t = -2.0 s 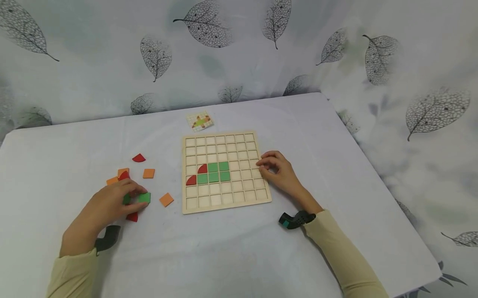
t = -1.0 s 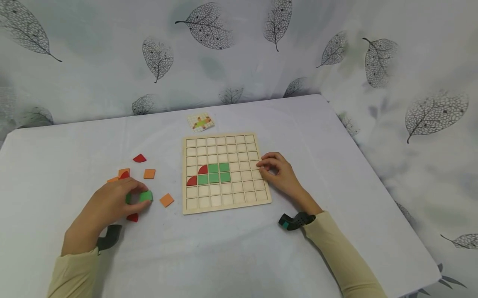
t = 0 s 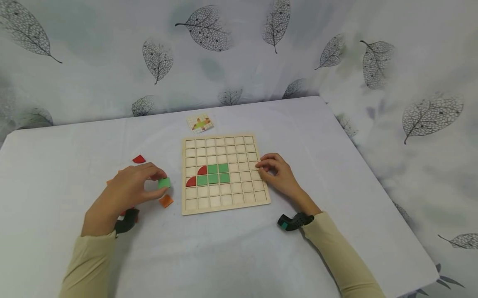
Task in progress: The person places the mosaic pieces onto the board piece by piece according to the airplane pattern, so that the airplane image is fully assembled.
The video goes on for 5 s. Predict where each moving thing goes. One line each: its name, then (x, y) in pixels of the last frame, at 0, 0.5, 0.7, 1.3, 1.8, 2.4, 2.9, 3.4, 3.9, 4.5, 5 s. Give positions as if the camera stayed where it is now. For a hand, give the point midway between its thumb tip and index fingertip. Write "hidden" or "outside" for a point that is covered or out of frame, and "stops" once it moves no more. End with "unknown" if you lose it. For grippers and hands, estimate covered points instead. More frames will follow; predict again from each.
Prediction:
green square tile: (164, 183) (174, 181) (177, 179) (190, 179) (202, 177) (211, 175) (218, 173) (223, 171) (229, 169) (233, 166) (235, 166)
left hand: (166, 186) (176, 183) (180, 182) (192, 181) (204, 179) (212, 177) (221, 175) (225, 173) (233, 171) (237, 167) (238, 168)

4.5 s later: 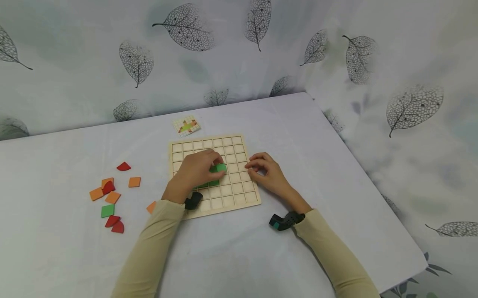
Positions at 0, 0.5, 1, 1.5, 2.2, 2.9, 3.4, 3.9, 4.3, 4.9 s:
left hand: (225, 169) (226, 170) (226, 170) (224, 171) (210, 173) (190, 178) (173, 184) (158, 189) (142, 193) (125, 200)

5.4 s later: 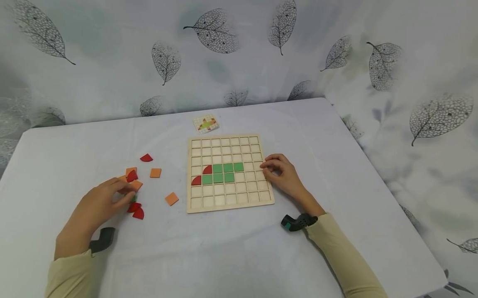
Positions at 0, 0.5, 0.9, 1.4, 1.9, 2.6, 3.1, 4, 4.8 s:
green square tile: (133, 199) (133, 199) (131, 197) (131, 197) (133, 195) (141, 189) (154, 182) (179, 171) (205, 171)
left hand: (135, 195) (132, 199) (132, 201) (131, 199) (134, 199) (143, 195) (154, 185) (179, 173) (205, 175)

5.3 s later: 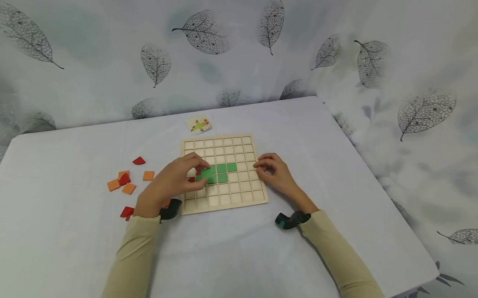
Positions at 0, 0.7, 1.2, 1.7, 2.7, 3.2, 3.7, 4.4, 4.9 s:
green square tile: (207, 174) (220, 176) (227, 176) (233, 177) stops
left hand: (209, 175) (221, 178) (230, 178) (237, 178) (236, 180) (237, 181) (235, 175) (212, 174) (199, 178)

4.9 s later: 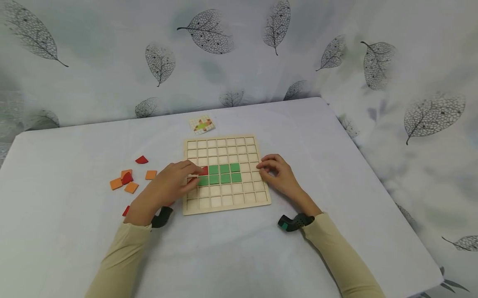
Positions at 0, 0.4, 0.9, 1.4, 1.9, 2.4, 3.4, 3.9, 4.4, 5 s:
orange square tile: (168, 201) (168, 201) (168, 201) (168, 201) (169, 198) (169, 195) (181, 190) (191, 188) (202, 187) (215, 189)
left hand: (203, 178) (189, 181) (178, 192) (171, 199) (167, 202) (167, 198) (181, 192) (191, 190) (202, 190) (214, 191)

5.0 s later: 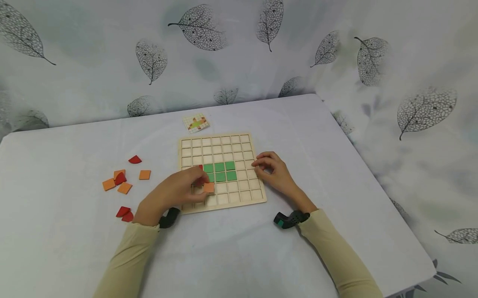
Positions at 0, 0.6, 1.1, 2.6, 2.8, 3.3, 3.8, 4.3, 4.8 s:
orange square tile: (209, 188) (217, 189) stops
left hand: (208, 190) (216, 189) (222, 190) (212, 184) (205, 182) (191, 180) (176, 177) (160, 174) (150, 174)

